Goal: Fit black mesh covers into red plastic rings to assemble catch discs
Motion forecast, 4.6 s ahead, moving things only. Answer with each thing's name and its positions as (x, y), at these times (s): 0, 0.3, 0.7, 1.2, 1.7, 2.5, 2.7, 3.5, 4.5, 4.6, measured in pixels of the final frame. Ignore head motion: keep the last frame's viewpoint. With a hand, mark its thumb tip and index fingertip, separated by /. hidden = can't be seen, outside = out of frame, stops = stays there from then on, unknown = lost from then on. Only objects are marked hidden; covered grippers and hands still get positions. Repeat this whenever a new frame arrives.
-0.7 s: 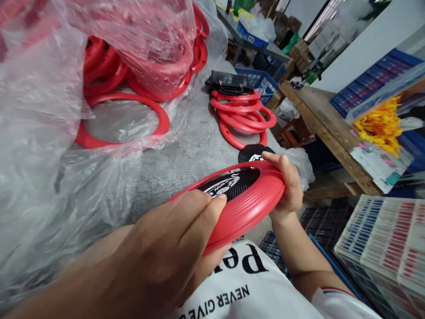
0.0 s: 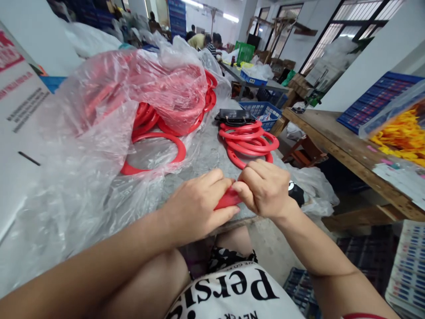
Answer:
red catch disc with black mesh: (229, 197) (233, 185) (220, 188) (229, 185) (238, 188) (246, 189) (242, 193) (237, 193) (242, 186) (240, 187)
left hand: (234, 205)/(231, 196) (221, 195)/(220, 181) (230, 178)/(217, 177) (217, 180)/(210, 169) (230, 199)/(222, 195) (229, 210)/(230, 182) (229, 212)/(230, 188) (223, 211)/(225, 194) (221, 202)/(218, 180) (220, 203)/(219, 182)
right hand: (231, 183)/(242, 187) (268, 157)/(262, 169) (266, 155)/(251, 160) (286, 149)/(273, 167) (292, 167)/(266, 164) (310, 160)/(283, 167) (297, 166)/(275, 172) (273, 180)/(256, 171) (304, 155)/(279, 165) (297, 157)/(275, 166)

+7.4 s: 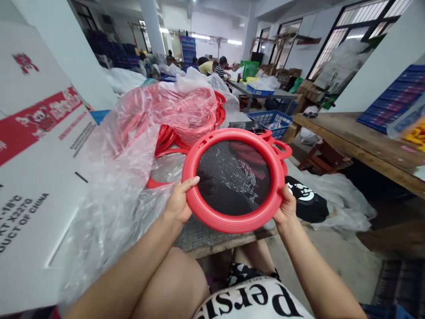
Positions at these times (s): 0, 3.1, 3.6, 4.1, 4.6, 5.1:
red catch disc with black mesh: (234, 180) outside outside outside outside hidden

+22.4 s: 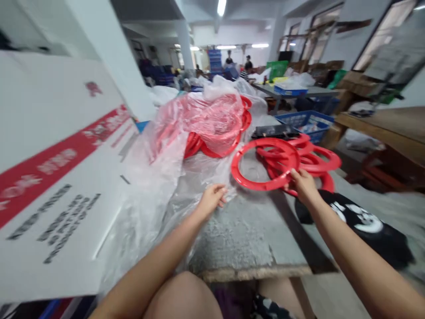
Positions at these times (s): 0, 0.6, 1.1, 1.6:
red plastic ring: (266, 164) (245, 171) (229, 179) (227, 179)
red plastic ring: (311, 159) (311, 159) (299, 158) (297, 155)
left hand: (226, 192)/(227, 188) (229, 193)/(228, 175) (226, 201)/(224, 191) (226, 200)/(222, 191)
right hand: (288, 170)/(291, 175) (261, 182)/(265, 188) (276, 160)/(278, 152) (286, 150)/(281, 146)

